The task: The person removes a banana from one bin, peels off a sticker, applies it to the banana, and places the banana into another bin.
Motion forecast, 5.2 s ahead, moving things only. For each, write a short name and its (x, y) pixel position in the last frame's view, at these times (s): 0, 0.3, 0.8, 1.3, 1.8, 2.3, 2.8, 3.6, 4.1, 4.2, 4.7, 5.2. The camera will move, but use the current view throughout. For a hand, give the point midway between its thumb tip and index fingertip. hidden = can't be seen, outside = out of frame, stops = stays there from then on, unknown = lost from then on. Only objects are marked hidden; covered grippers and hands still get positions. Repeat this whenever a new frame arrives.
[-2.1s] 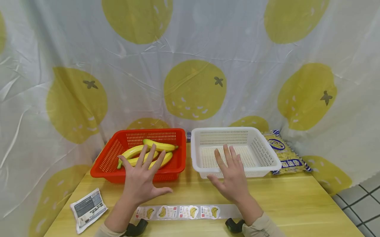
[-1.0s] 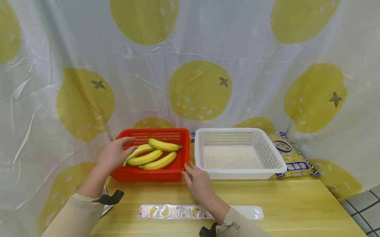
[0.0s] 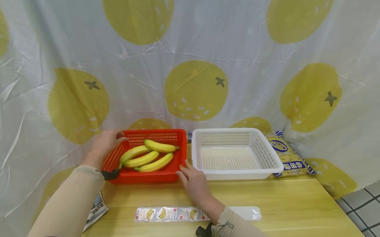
yellow banana with green stem: (132, 152) (132, 152) (132, 152) (133, 153) (134, 153) (133, 153) (134, 153) (133, 149) (132, 147) (132, 146) (127, 147) (122, 151)
left hand: (121, 140) (121, 150) (120, 155) (120, 161) (120, 162) (121, 163) (121, 162) (119, 157) (117, 155) (116, 154) (111, 154) (105, 159)

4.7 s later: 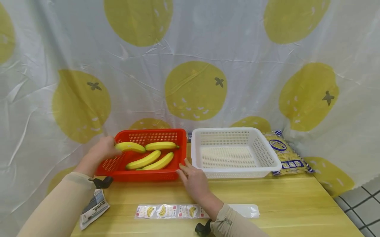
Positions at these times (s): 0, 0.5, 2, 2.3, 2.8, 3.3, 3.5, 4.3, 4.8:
yellow banana with green stem: (128, 146) (124, 149) (154, 188) (171, 188) (178, 191) (180, 191) (178, 191) (177, 191) (183, 190)
long strip of banana stickers: (196, 211) (196, 211) (196, 211) (196, 211) (196, 211) (196, 211) (196, 211) (202, 219) (220, 215)
white sticker with banana picture: (146, 211) (146, 211) (146, 211) (146, 211) (146, 211) (148, 215) (148, 217) (151, 223) (164, 219)
left hand: (112, 153) (106, 157) (135, 194) (153, 194) (163, 194) (165, 193) (160, 199) (154, 218) (167, 214)
right hand: (173, 168) (174, 169) (180, 171) (191, 176) (191, 189) (190, 191) (190, 190) (186, 194) (174, 209)

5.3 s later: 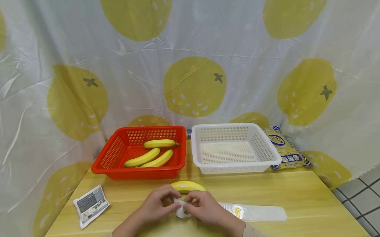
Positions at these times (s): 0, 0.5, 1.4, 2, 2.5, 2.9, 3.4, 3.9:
long strip of banana stickers: (227, 211) (227, 209) (227, 207) (234, 214) stops
white sticker with banana picture: (179, 205) (182, 199) (181, 201) (179, 197) (178, 198) (176, 197) (177, 191) (183, 187)
left hand: (176, 203) (176, 203) (176, 203) (175, 201) (173, 199) (170, 196) (165, 189) (171, 195)
right hand: (179, 208) (180, 204) (179, 205) (179, 206) (179, 208) (179, 214) (177, 209) (183, 189)

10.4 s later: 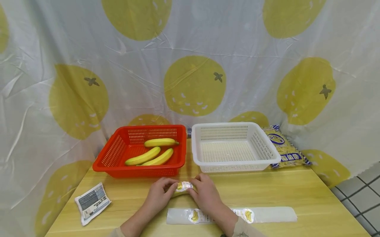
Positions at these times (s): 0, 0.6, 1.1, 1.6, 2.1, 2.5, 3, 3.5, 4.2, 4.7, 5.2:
yellow banana with green stem: (184, 188) (204, 187) (214, 188) (227, 183) (219, 142) (215, 137) (213, 142) (213, 142) (214, 142) (217, 143) (217, 143)
white sticker with banana picture: (185, 186) (206, 185) (216, 186) (228, 180) (220, 139) (215, 133) (212, 139) stops
left hand: (174, 185) (190, 172) (197, 165) (197, 165) (197, 165) (197, 166) (198, 166) (198, 166) (197, 166) (197, 166) (186, 154)
right hand: (184, 186) (208, 187) (219, 188) (230, 184) (226, 146) (222, 134) (219, 140) (218, 144) (217, 144) (213, 140) (188, 150)

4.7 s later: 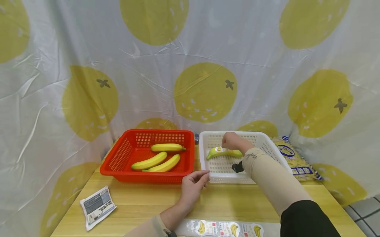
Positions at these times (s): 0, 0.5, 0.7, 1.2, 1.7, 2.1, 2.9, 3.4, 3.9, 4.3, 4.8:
yellow banana: (151, 162) (151, 162) (151, 162) (151, 162) (152, 162) (152, 163) (157, 163) (153, 157) (148, 156) (147, 158) (164, 203)
left hand: (205, 174) (196, 162) (177, 148) (139, 149) (135, 164) (135, 168) (141, 167) (141, 154) (133, 148) (125, 152) (143, 179)
right hand: (221, 148) (197, 157) (186, 169) (183, 175) stops

